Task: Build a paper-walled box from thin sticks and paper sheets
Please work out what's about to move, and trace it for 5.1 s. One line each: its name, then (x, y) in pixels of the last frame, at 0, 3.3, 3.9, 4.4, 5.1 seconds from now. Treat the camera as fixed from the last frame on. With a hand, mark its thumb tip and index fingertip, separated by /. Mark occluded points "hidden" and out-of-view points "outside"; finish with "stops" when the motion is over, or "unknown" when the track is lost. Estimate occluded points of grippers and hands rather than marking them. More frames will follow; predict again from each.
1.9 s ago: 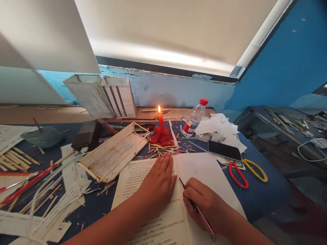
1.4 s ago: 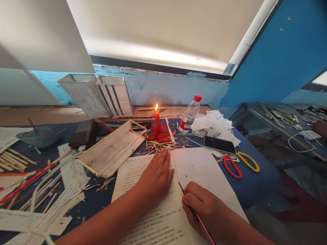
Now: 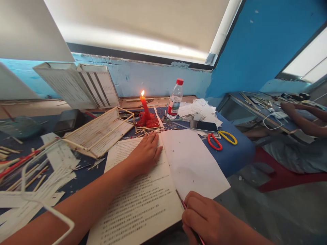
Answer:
pink craft knife: (191, 219) (188, 135) stops
printed paper sheet: (137, 191) (137, 173) (136, 171) (134, 173) (134, 175)
open book: (172, 177) (167, 168) (165, 169) stops
unfinished stick-and-paper box frame: (100, 133) (88, 126) (84, 127) stops
left hand: (162, 147)/(158, 136) (124, 143)/(137, 152) (126, 146)/(128, 148) (127, 146)/(128, 152) (125, 152)/(126, 158)
right hand: (186, 218)/(190, 234) (176, 182)/(163, 170) (177, 176)/(166, 153) (176, 177)/(166, 153) (187, 141)/(183, 134)

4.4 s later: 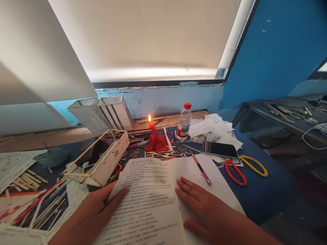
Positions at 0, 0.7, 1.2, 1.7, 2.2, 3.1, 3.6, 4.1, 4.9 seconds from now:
pink craft knife: (200, 168) (200, 168) (184, 160) (185, 158) (182, 158) (176, 174) (176, 178) (183, 203) (178, 173)
left hand: (132, 189)/(134, 191) (131, 192)/(133, 196) (128, 195)/(130, 199) (127, 195)/(132, 196) (126, 197)/(131, 198) (127, 197)/(131, 197) (127, 197)/(130, 199) (128, 198)/(132, 199) (125, 195)/(129, 199)
right hand: (188, 231)/(175, 192) (200, 174)/(195, 163) (181, 177)/(180, 162) (182, 154)/(174, 159) (175, 155)/(174, 163) (172, 169)/(174, 177) (173, 175)/(172, 180) (179, 200)/(174, 206) (175, 171)/(178, 178)

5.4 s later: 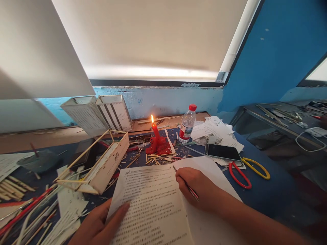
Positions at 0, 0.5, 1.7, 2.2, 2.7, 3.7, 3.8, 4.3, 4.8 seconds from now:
pink craft knife: (186, 184) (198, 225) (196, 193) stops
open book: (183, 204) (185, 208) (183, 206) (184, 209) stops
left hand: (130, 202)/(134, 201) (130, 206)/(132, 205) (130, 204)/(133, 201) (134, 202)/(135, 202) (136, 210)/(134, 215) (139, 206)/(137, 210) (138, 205)/(137, 207) (136, 205)/(136, 207) (139, 202)/(136, 203)
right hand: (180, 181)/(184, 188) (192, 222)/(192, 234) (192, 198)/(182, 187) stops

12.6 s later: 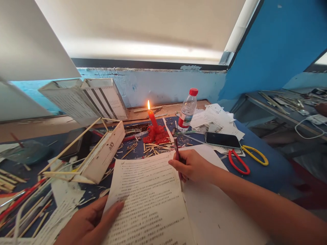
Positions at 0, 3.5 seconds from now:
printed paper sheet: (148, 201) (138, 211)
open book: (184, 199) outside
left hand: (125, 202)/(129, 193) (99, 220)/(106, 204)
right hand: (170, 163)/(177, 170) (176, 177)/(169, 176)

